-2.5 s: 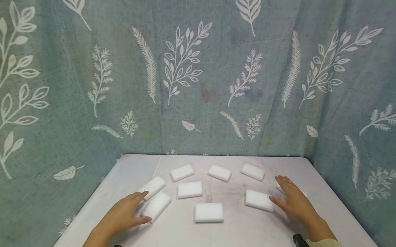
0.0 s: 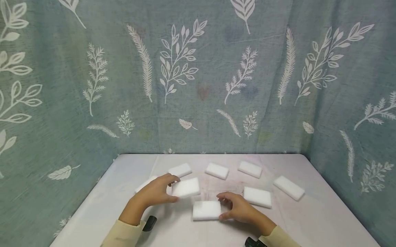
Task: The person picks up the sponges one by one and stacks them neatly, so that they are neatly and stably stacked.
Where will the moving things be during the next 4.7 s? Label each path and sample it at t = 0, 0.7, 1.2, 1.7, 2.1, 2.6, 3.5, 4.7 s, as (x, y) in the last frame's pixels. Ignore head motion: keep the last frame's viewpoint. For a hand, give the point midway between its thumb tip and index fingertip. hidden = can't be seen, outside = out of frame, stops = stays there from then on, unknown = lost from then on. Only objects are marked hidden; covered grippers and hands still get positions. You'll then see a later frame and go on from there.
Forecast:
white rectangular sponge: (185, 188) (199, 194) (204, 199) (207, 201) (209, 204) (208, 204) stops
left hand: (172, 190) (185, 195) (190, 198) (193, 201) (195, 203) (195, 204) (194, 205) (186, 197)

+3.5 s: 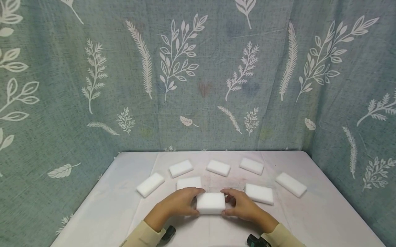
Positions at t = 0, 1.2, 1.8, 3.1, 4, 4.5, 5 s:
white rectangular sponge: (189, 183) (189, 183) (189, 183) (197, 183) (206, 192) (209, 195) (211, 197)
left hand: (196, 202) (187, 194) (175, 184) (180, 184) (188, 192) (192, 195) (194, 197)

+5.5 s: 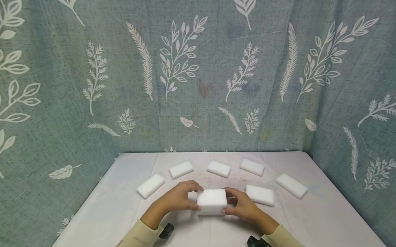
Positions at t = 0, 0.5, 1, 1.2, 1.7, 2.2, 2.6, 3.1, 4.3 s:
white rectangular sponge: (151, 186) (151, 186) (151, 186) (151, 186) (151, 186) (151, 186) (151, 186) (151, 186) (157, 180)
left hand: (195, 199) (195, 200) (195, 200) (194, 199) (183, 189) (167, 181) (155, 180) (149, 182) (149, 181)

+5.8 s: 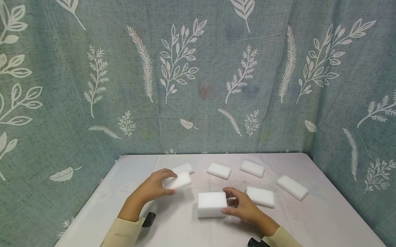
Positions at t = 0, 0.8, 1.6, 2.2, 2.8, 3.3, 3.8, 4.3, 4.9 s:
white rectangular sponge: (178, 182) (191, 184) (204, 193) (210, 194) (213, 197) stops
left hand: (169, 184) (183, 188) (194, 194) (200, 196) (203, 198) (203, 199) (203, 200) (202, 200) (193, 188)

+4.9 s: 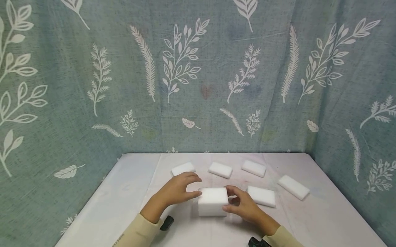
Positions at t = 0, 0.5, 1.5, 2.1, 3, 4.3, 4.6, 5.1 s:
white rectangular sponge: (183, 169) (183, 169) (183, 169) (184, 169) (189, 167) (196, 172) (200, 175) (204, 179)
left hand: (194, 187) (182, 179) (173, 171) (173, 173) (177, 170) (184, 176) (187, 179) (190, 183)

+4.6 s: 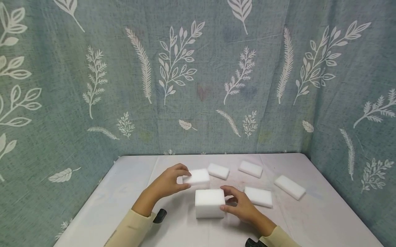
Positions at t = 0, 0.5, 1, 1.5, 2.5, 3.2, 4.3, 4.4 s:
white rectangular sponge: (196, 177) (200, 181) (206, 186) (209, 191) (210, 195) hidden (210, 194) (210, 194)
left hand: (184, 181) (187, 184) (192, 189) (195, 193) (196, 197) unknown

